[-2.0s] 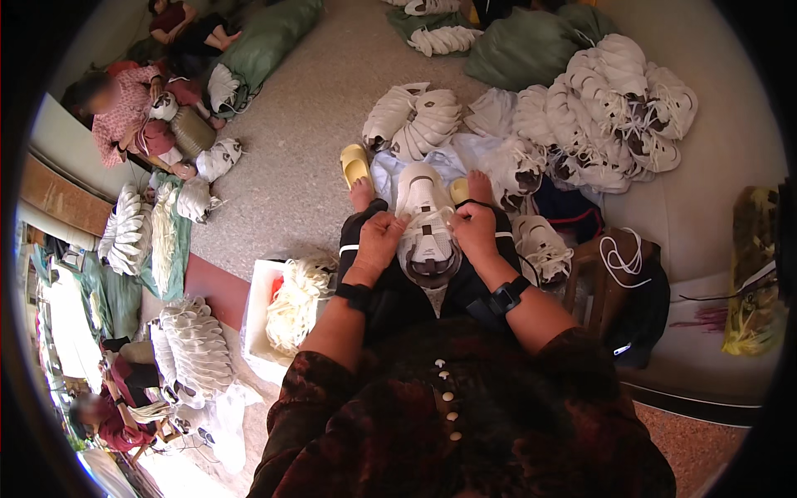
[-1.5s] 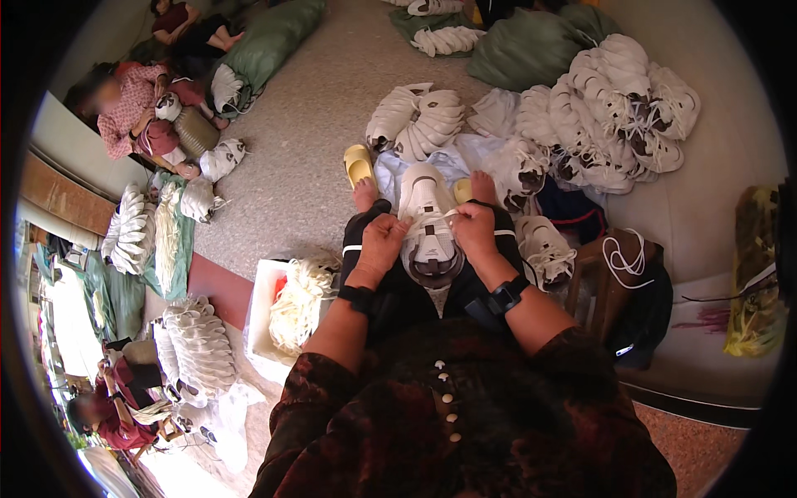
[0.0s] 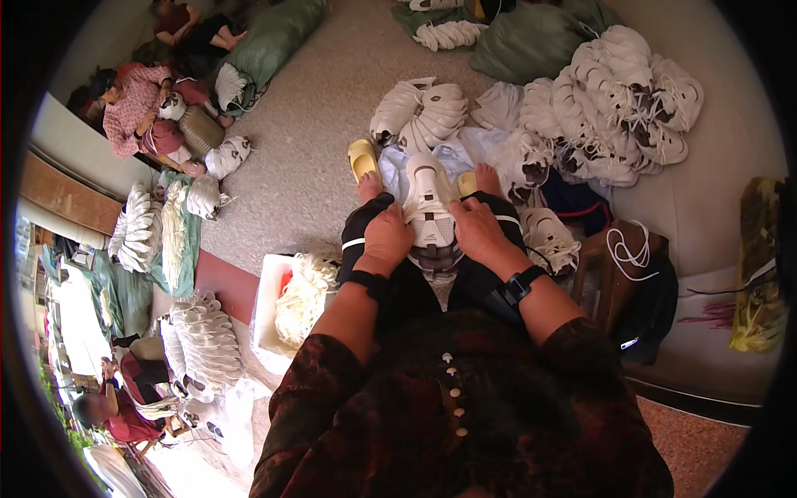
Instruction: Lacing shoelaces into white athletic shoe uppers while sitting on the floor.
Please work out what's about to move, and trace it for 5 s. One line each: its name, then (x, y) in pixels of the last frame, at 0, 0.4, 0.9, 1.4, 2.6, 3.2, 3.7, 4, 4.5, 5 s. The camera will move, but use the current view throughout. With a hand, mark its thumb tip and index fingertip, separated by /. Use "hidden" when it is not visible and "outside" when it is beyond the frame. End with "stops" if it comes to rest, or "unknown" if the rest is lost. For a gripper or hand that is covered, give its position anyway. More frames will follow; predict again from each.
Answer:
left hand: (407, 225)/(400, 215) (416, 225)/(407, 210) (408, 222)/(408, 221) (419, 226)/(412, 214) (417, 221)/(416, 214) (414, 211)/(405, 214) (404, 215)/(403, 215) (376, 237)/(374, 235) (279, 286)/(280, 287) (270, 310)/(268, 311)
right hand: (459, 225)/(453, 207) (458, 230)/(458, 215) (454, 226)/(454, 212) (449, 216)/(456, 218) (454, 230)/(444, 222) (465, 224)/(460, 216) (473, 219)/(463, 209) (494, 220)/(487, 215) (609, 185)/(610, 183) (650, 182)/(653, 180)

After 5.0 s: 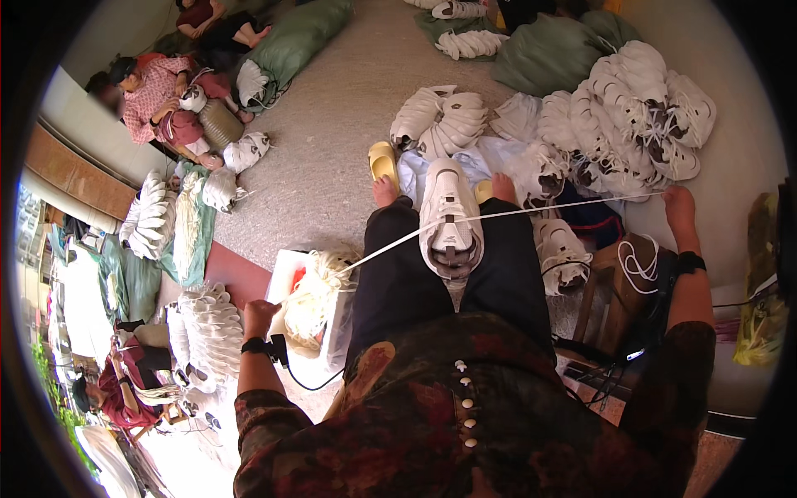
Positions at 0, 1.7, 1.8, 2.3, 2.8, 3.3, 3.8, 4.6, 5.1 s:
white shoelace: (450, 220) (447, 215) (450, 215) (448, 216) (434, 216) (440, 218) (431, 216) (471, 219) (471, 234)
left hand: (280, 305)/(278, 307) (443, 231)/(438, 238) (455, 230)/(451, 236) (442, 235)/(436, 236) (423, 223)/(421, 220) (432, 218)/(429, 215) (433, 230)/(431, 227) (456, 243)/(452, 238) (459, 223)/(452, 222)
right hand: (660, 195)/(663, 194) (467, 222)/(472, 221) (466, 229)/(469, 228) (469, 229)/(472, 230) (446, 233)/(444, 229) (452, 234)/(443, 223) (445, 230)/(442, 225) (534, 200)/(527, 203) (493, 235)/(501, 237)

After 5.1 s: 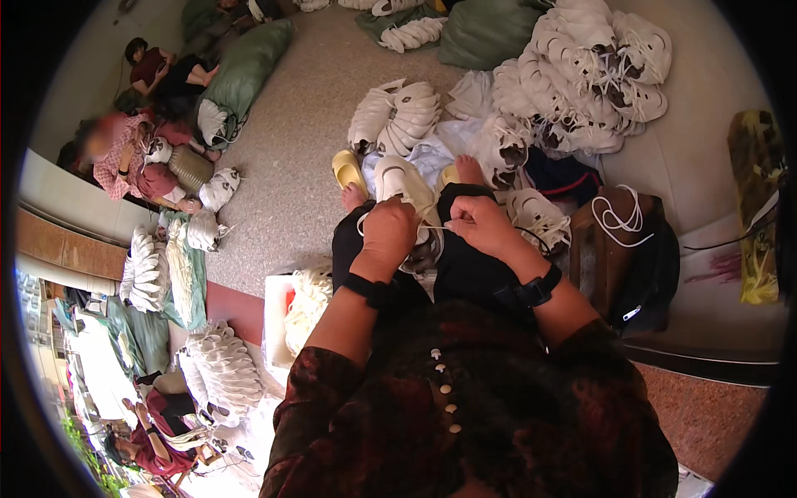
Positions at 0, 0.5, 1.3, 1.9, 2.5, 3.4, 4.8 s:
white shoelace: (428, 225) (415, 219) (406, 218) (410, 212) (409, 212) (390, 220) (409, 219)
left hand: (415, 216)/(409, 217) (362, 237)/(360, 234) (317, 277)/(315, 277) (424, 236)/(425, 239) (418, 231)/(421, 236) (319, 240)/(321, 241) (390, 241)/(377, 221)
right hand: (449, 222)/(458, 222) (497, 206)/(496, 207) (489, 189)/(495, 192) (432, 213)/(438, 214) (431, 232)/(433, 226) (409, 232)/(412, 231) (423, 263)/(424, 262)

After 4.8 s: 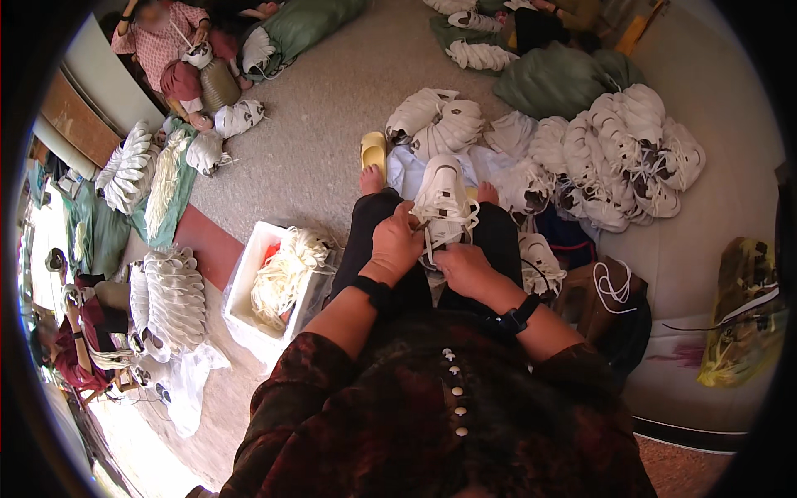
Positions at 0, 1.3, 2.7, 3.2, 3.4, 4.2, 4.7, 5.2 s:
stack of white shoe uppers: (443, 209) (440, 212) (512, 201) (445, 217) (444, 218) (441, 207) hidden hidden
white shoelace: (445, 219) (449, 214) (541, 174) (459, 215) (463, 217) (442, 205) hidden hidden
white shoe upper: hidden hidden (410, 186) (311, 166) (302, 161) (319, 163) (435, 190) (436, 209)
left hand: (418, 232)/(414, 209) (406, 217)/(408, 218) (411, 231)/(398, 200) (321, 196)/(302, 179) (310, 190)/(289, 174) (326, 191)/(307, 176) (431, 249)/(435, 217) (434, 285)/(444, 269)
right hand: (441, 264)/(442, 263) (449, 268)/(445, 256) (515, 252)/(523, 229) (456, 271)/(449, 254) (459, 265)/(457, 250) (430, 255)/(429, 237) (467, 231)/(464, 223) (440, 224)/(460, 204)

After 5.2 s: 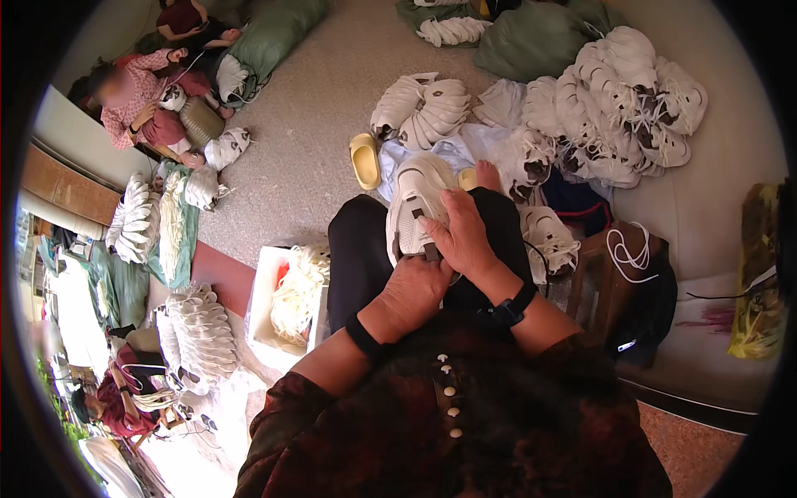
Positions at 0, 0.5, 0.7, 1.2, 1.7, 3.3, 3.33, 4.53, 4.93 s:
white shoe upper: (421, 209) (425, 208) (431, 201) (438, 200) (436, 218) stops
white shoelace: hidden hidden hidden hidden hidden (338, 256) (356, 246) (412, 276) (410, 270)
small bunch of white shoelaces: hidden hidden hidden hidden hidden (342, 258) (354, 254) (485, 313) (469, 305)
left hand: (433, 288)/(441, 269) (442, 271)/(448, 257) (433, 219)/(424, 196) (435, 220)/(427, 198) (387, 229)/(383, 211) (331, 264)/(332, 264) (346, 260)/(348, 261) (328, 314)/(331, 313) (378, 261)/(379, 243)
right hand: (427, 225)/(446, 198) (439, 225)/(448, 199) (443, 222)/(449, 197) (448, 227)/(454, 197) (461, 228)/(461, 200) (379, 223)/(371, 202) (366, 233)/(357, 213) (650, 293)/(649, 288) (571, 291)/(572, 287)

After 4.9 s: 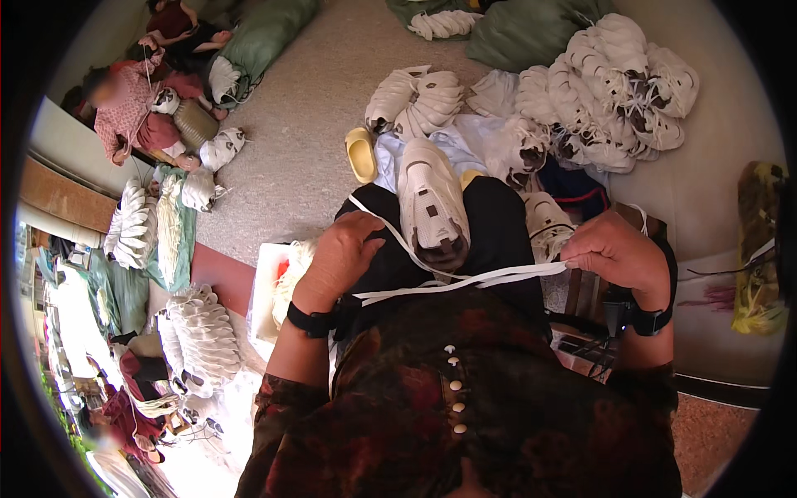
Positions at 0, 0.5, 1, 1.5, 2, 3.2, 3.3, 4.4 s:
white shoelace: (411, 253) (444, 259) (434, 212) (406, 216) (344, 259) (411, 198) (411, 199) (419, 191)
small bunch of white shoelaces: (473, 280) (449, 282) stops
left hand: (378, 248)/(378, 229) (382, 221)/(380, 223) (415, 218)/(413, 211) (338, 225)/(334, 223) (295, 190)/(295, 190) (401, 204)/(401, 203) (401, 204)/(401, 204) (417, 195)/(415, 194)
right hand: (573, 265)/(574, 261) (594, 286)/(592, 280) (452, 225)/(445, 216) (481, 210)/(482, 215) (403, 323)/(409, 314) (425, 192)/(435, 186) (425, 192)/(434, 186) (432, 190)/(434, 187)

